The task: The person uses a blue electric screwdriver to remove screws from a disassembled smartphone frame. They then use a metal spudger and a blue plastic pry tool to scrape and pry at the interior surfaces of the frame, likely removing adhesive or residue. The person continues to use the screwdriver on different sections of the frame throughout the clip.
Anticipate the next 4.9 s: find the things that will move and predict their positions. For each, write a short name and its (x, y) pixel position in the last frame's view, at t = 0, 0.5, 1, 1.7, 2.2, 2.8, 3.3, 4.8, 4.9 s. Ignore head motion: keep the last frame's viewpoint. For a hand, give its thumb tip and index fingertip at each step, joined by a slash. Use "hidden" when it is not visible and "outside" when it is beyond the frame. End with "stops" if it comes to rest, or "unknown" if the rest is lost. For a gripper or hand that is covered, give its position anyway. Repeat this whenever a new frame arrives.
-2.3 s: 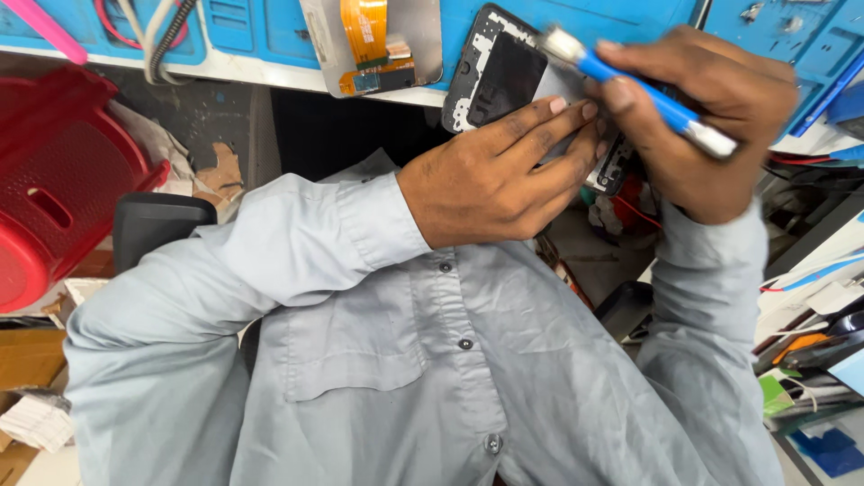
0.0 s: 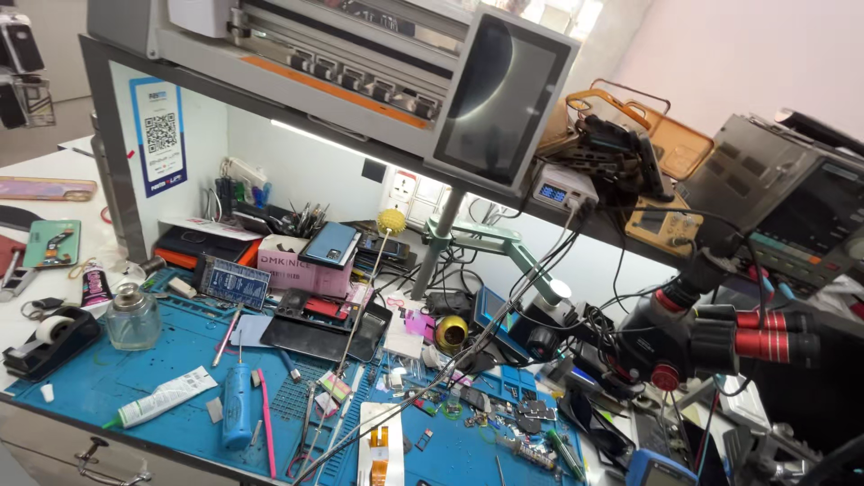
right hand: (516, 475)/(514, 468) outside outside outside outside outside outside outside/(320, 466) outside/(342, 473)

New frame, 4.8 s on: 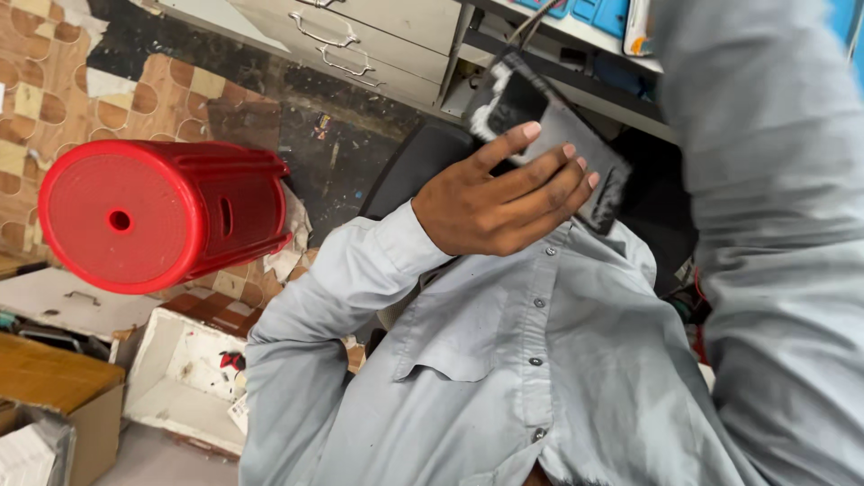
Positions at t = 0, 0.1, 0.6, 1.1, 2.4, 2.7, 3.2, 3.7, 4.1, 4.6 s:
disassembled smartphone frame: (548, 140) (550, 165) (531, 179) (535, 189) (538, 193) (540, 192) (541, 191) (545, 207) (548, 212) (550, 214)
blue electric screwdriver: hidden hidden (656, 262) (636, 240) (640, 238) (647, 242) (659, 240) (658, 251) (665, 243) (669, 245)
left hand: (562, 185)/(586, 172) (559, 210)/(582, 200) (517, 236)/(551, 206) (531, 248)/(567, 223) (537, 250)/(574, 229) (536, 250)/(571, 228) (537, 248)/(570, 226) (539, 259)/(573, 242) stops
right hand: (600, 2)/outside (636, 16)/outside (624, 270)/(656, 210) (612, 254)/(648, 187) (617, 251)/(649, 189) (621, 252)/(657, 188) (633, 251)/(665, 190) (628, 261)/(656, 198) (641, 259)/(668, 196) (643, 262)/(675, 195)

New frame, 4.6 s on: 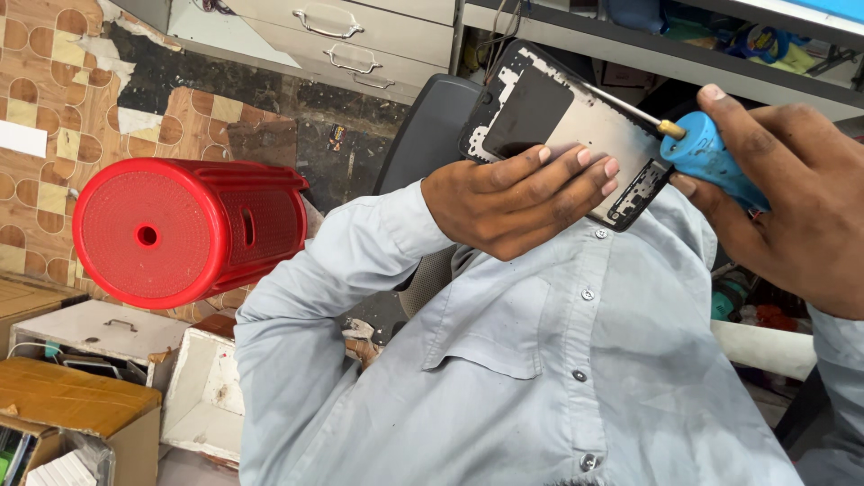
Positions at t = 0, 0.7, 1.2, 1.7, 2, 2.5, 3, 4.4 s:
disassembled smartphone frame: (568, 134) (581, 148) (586, 180) (598, 299) (580, 305) (545, 189) stops
blue electric screwdriver: (710, 158) (758, 161) (737, 198) (733, 242) (676, 230) (658, 263) (611, 257) (604, 262)
left hand: (563, 190)/(600, 164) (570, 200)/(604, 187) (576, 235)/(612, 225) (498, 191)/(488, 122) (559, 222)/(622, 291) (493, 154)/(576, 165) (508, 156)/(587, 167) (505, 156)/(578, 169)
right hand: (681, 187)/(709, 97) (722, 174)/(745, 113) (662, 225)/(685, 190) (681, 291)/(680, 257) (644, 294)/(630, 252) (644, 291)/(661, 222) (603, 284)/(612, 220) (593, 289)/(598, 223)

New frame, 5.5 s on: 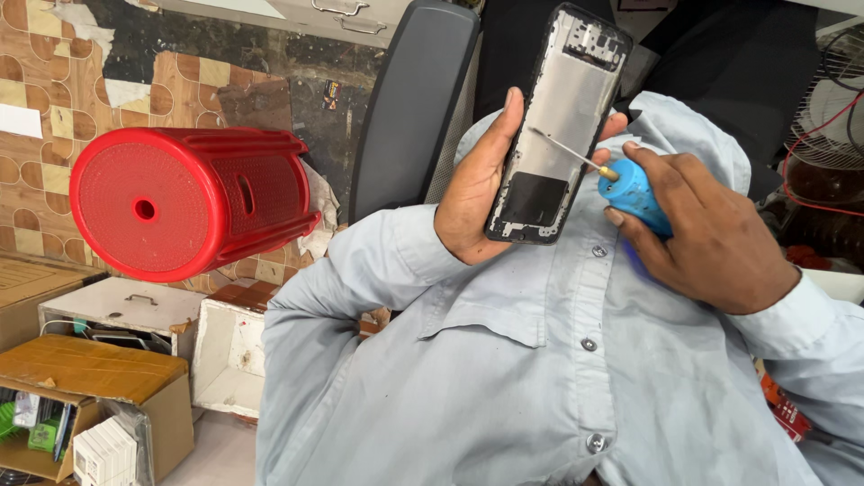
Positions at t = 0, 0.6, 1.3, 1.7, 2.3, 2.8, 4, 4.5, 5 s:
disassembled smartphone frame: (559, 124) (558, 123) (561, 126) (473, 100) (387, 136) (394, 129) (511, 100) (531, 98) (528, 97)
blue electric screwdriver: (635, 194) (622, 215) (619, 211) (596, 249) (565, 266) (569, 265) (619, 205) (638, 196) (624, 207)
left hand: (506, 89)/(593, 99) (504, 86)/(591, 94) (509, 88)/(595, 98) (405, 133)/(472, 35) (334, 233)/(331, 65) (334, 213)/(347, 55) (429, 108)/(539, 47) (446, 109)/(553, 41) (443, 98)/(551, 47)
right hand: (616, 223)/(632, 146) (609, 246)/(614, 168) (611, 244)/(610, 166) (580, 286)/(576, 198) (549, 298)/(534, 226) (550, 295)/(539, 224) (603, 237)/(614, 153) (613, 225)/(632, 135) (607, 239)/(619, 152)

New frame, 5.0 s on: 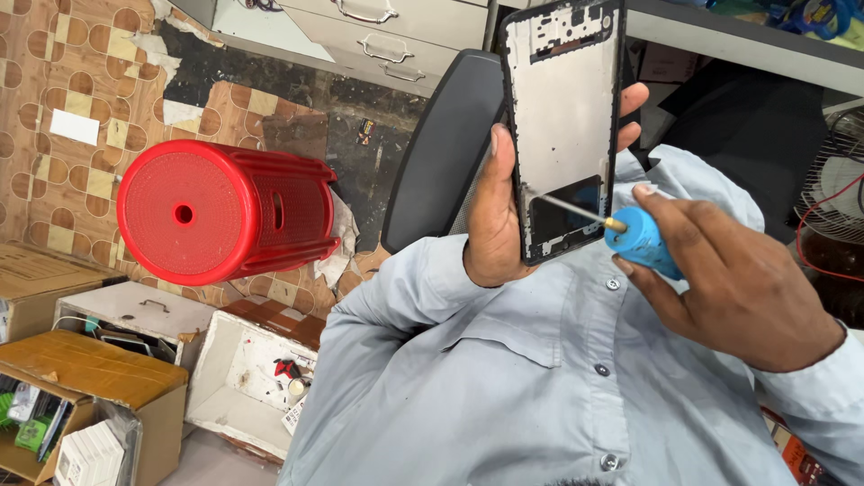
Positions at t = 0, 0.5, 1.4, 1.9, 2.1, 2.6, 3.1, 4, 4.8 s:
disassembled smartphone frame: (563, 130) (570, 130) (592, 136) (591, 135) (589, 135) (552, 127) (545, 127) (579, 138) (590, 261)
blue electric screwdriver: (644, 240) (653, 228) (653, 239) (652, 240) (674, 225) (650, 242) (642, 237) (690, 219) (720, 228)
left hand: (489, 124)/(585, 90) (498, 130)/(592, 100) (523, 110)/(618, 103) (522, 115)/(618, 100) (517, 113)/(611, 104) (488, 120)/(575, 77) (478, 122)/(563, 74) (532, 104)/(615, 125) (586, 177)/(648, 259)
right hand: (626, 271)/(641, 189) (635, 259)/(656, 174) (634, 266)/(657, 191) (639, 265)/(654, 187) (648, 247)/(677, 171) (628, 265)/(651, 185) (617, 259)/(641, 180) (659, 245)/(697, 167) (707, 233)/(687, 198)

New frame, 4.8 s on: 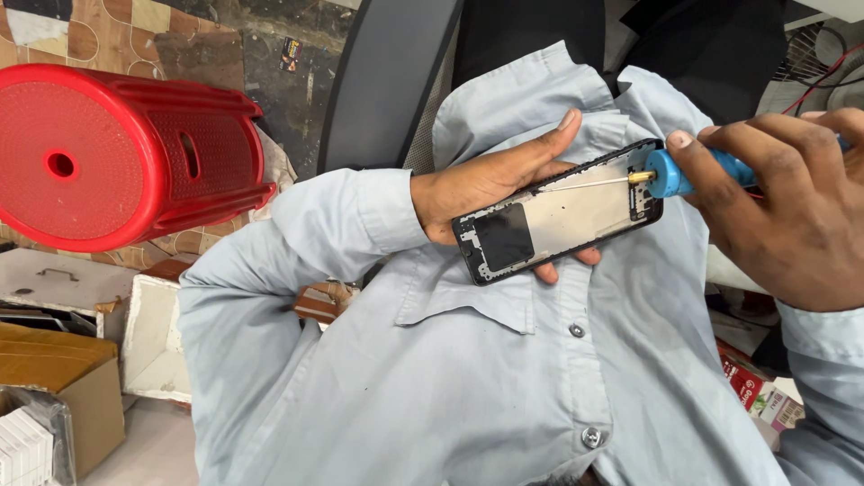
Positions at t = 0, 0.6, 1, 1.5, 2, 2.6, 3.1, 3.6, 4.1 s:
disassembled smartphone frame: (562, 212) (561, 215) (561, 215) (561, 215) (509, 43) (492, 54) (497, 57) (473, 58) (464, 54)
blue electric screwdriver: (702, 170) (698, 161) (699, 157) (704, 159) (593, 233) (576, 236) (585, 236) (572, 238) (568, 241)
left hand: (562, 112)/(621, 207) (568, 115)/(624, 200) (568, 118)/(627, 202) (559, 120)/(616, 204) (410, 15)/outside (389, 83)/outside (400, 80)/outside (382, 106)/outside (379, 103)/outside
right hand: (685, 176)/(672, 136) (680, 176)/(668, 129) (690, 178)/(664, 129) (688, 179)/(673, 128) (569, 252)/(597, 178) (548, 248)/(580, 177) (553, 246)/(592, 177) (546, 253)/(572, 182) (544, 255)/(568, 185)

